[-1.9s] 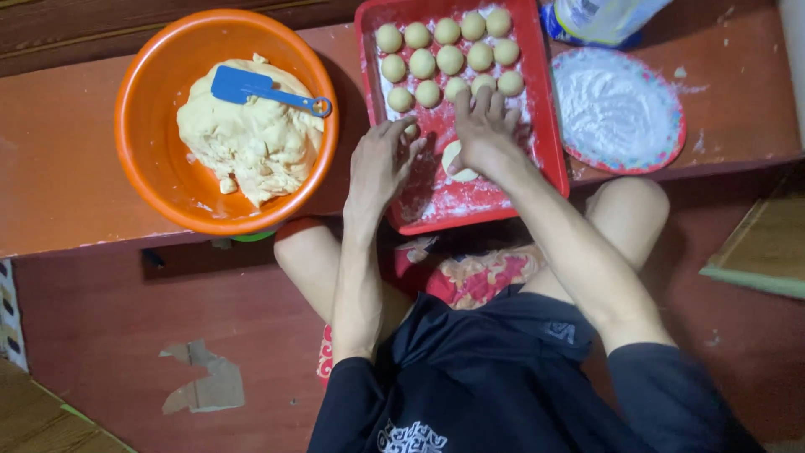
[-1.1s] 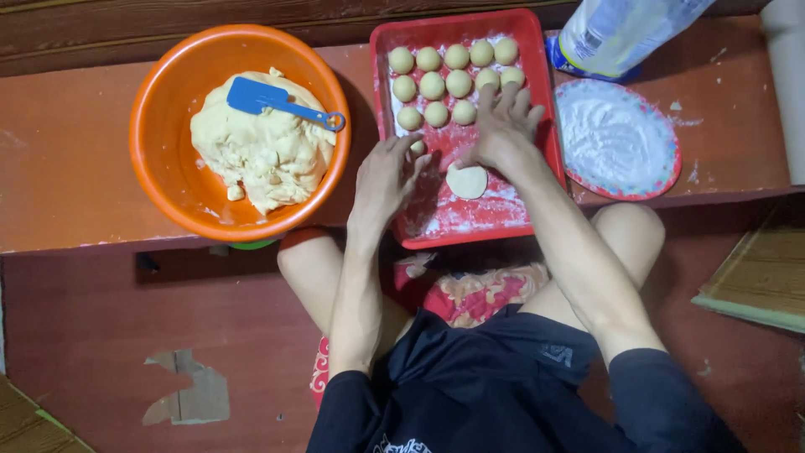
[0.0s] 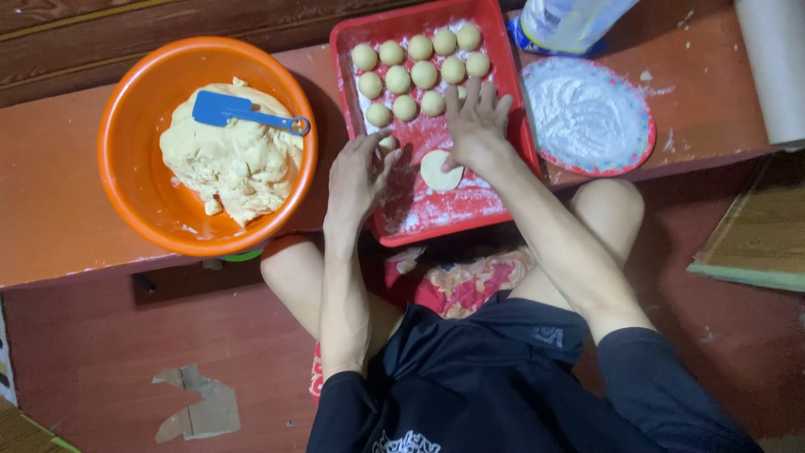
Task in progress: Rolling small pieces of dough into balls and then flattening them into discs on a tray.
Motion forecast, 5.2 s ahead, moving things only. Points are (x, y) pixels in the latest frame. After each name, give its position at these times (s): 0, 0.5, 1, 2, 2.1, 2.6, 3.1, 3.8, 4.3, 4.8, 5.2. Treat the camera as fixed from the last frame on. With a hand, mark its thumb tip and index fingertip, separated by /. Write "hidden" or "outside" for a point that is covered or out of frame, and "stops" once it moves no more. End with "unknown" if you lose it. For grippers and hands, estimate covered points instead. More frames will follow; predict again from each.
flattened dough disc: (440, 170) (442, 167) (441, 166) (438, 169) (436, 167) (434, 165) (448, 160) (463, 137) (451, 152) (442, 149) (444, 157)
left hand: (399, 151)/(390, 131) (399, 151)/(388, 132) (398, 151)/(388, 134) (381, 150)/(379, 132) (380, 146)/(379, 130) (422, 165)/(426, 147) (458, 163)/(450, 143) (415, 145)/(414, 134) (399, 176)/(398, 162) (389, 164)/(382, 167) (391, 167)/(391, 164)
right hand: (444, 171)/(452, 87) (439, 155)/(472, 82) (450, 175)/(479, 101) (437, 179)/(440, 148) (436, 183)/(432, 149) (444, 168)/(435, 138) (451, 147)/(444, 131) (484, 121)/(475, 113) (439, 205)/(439, 163) (443, 171)/(460, 102) (424, 160)/(460, 67)

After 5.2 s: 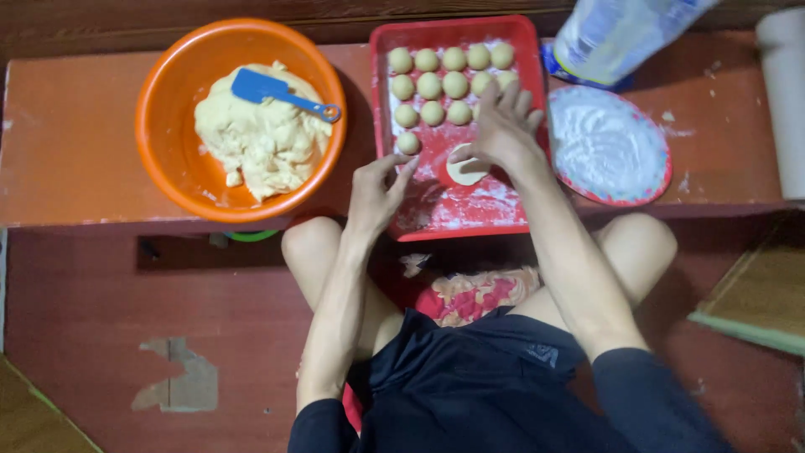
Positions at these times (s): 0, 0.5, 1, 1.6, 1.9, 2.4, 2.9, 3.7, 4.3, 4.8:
left hand: (416, 164)/(415, 162) (423, 166)/(422, 165) (426, 171)/(425, 178) (429, 178)/(426, 177) (431, 177)/(426, 181) (433, 180)/(425, 186) (435, 181)/(429, 185) (435, 183)/(429, 187) (433, 186)/(430, 186) (435, 183)/(425, 195)
right hand: (447, 165)/(495, 82) (444, 157)/(473, 73) (481, 157)/(522, 92) (470, 177)/(487, 98) (461, 170)/(493, 80) (458, 180)/(467, 107) (446, 161)/(460, 91) (481, 162)/(498, 85) (466, 151)/(492, 53) (465, 162)/(473, 82)

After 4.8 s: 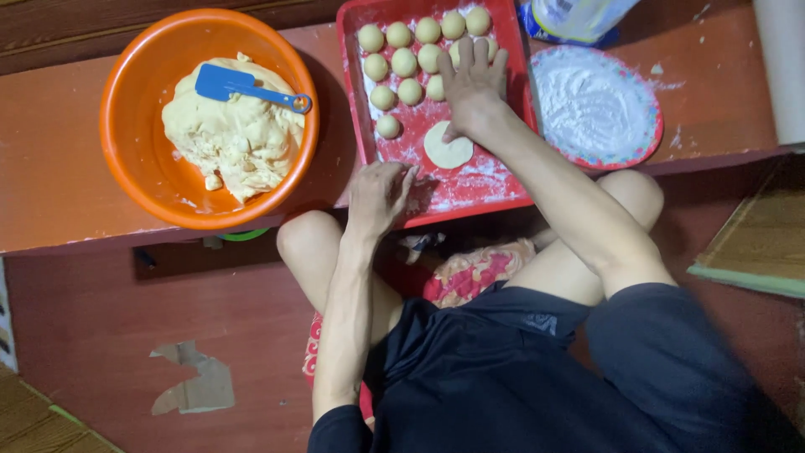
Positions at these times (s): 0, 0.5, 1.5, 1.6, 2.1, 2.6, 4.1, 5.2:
right hand: (446, 143)/(446, 58) (426, 142)/(442, 49) (439, 147)/(423, 81) (427, 153)/(431, 59) (433, 165)/(446, 99) (444, 148)/(479, 62) (443, 118)/(477, 20) (428, 142)/(441, 53)

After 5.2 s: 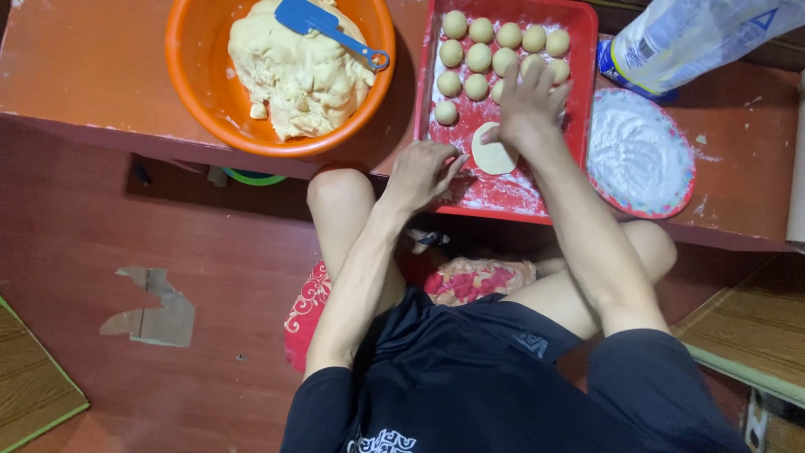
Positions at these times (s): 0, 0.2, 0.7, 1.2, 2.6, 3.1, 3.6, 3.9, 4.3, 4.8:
right hand: (477, 139)/(516, 59) (472, 127)/(533, 46) (479, 158)/(522, 80) (492, 170)/(530, 105) unknown

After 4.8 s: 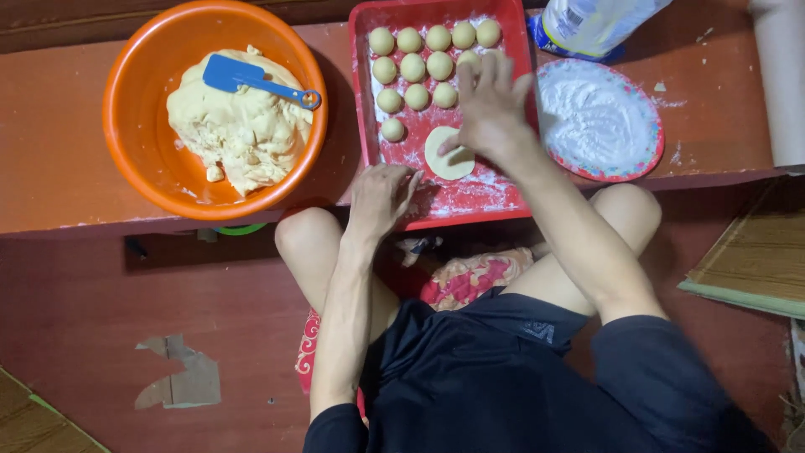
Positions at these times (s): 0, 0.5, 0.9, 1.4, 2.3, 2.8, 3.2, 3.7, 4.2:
right hand: (437, 154)/(468, 75) (457, 148)/(506, 70) (450, 158)/(493, 68) (430, 160)/(444, 76) (432, 159)/(456, 77) (466, 167)/(496, 95) (463, 148)/(503, 56) (444, 146)/(458, 43) (442, 147)/(448, 64)

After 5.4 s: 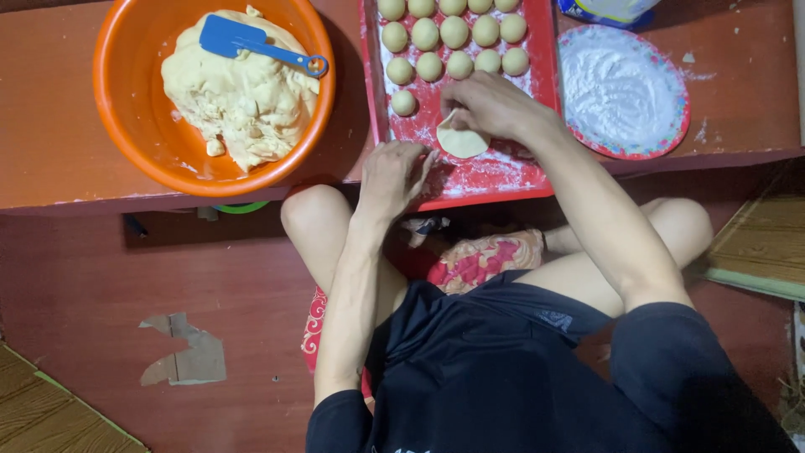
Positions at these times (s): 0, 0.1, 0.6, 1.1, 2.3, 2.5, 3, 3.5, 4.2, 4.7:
flattened dough disc: (463, 136) (463, 139) (545, 90) (513, 112) (479, 131) (470, 133) (467, 135) (470, 129) (473, 125) (484, 119)
left hand: (436, 154)/(423, 161) (436, 154)/(424, 160) (435, 156)/(426, 161) (434, 167)/(437, 154) (432, 157)/(449, 125) (416, 118)/(421, 113) (415, 135)/(411, 134) (420, 137)/(416, 133) (422, 139)/(419, 137) (426, 141)/(422, 139)
right hand: (453, 125)/(454, 121) (455, 133)/(453, 129) (553, 80)/(543, 69) (550, 133)/(540, 120) (489, 159)/(509, 111) (474, 159)/(504, 84) (449, 151)/(476, 74) (441, 129)/(478, 45) (463, 103)/(522, 23) (488, 130)/(534, 56)

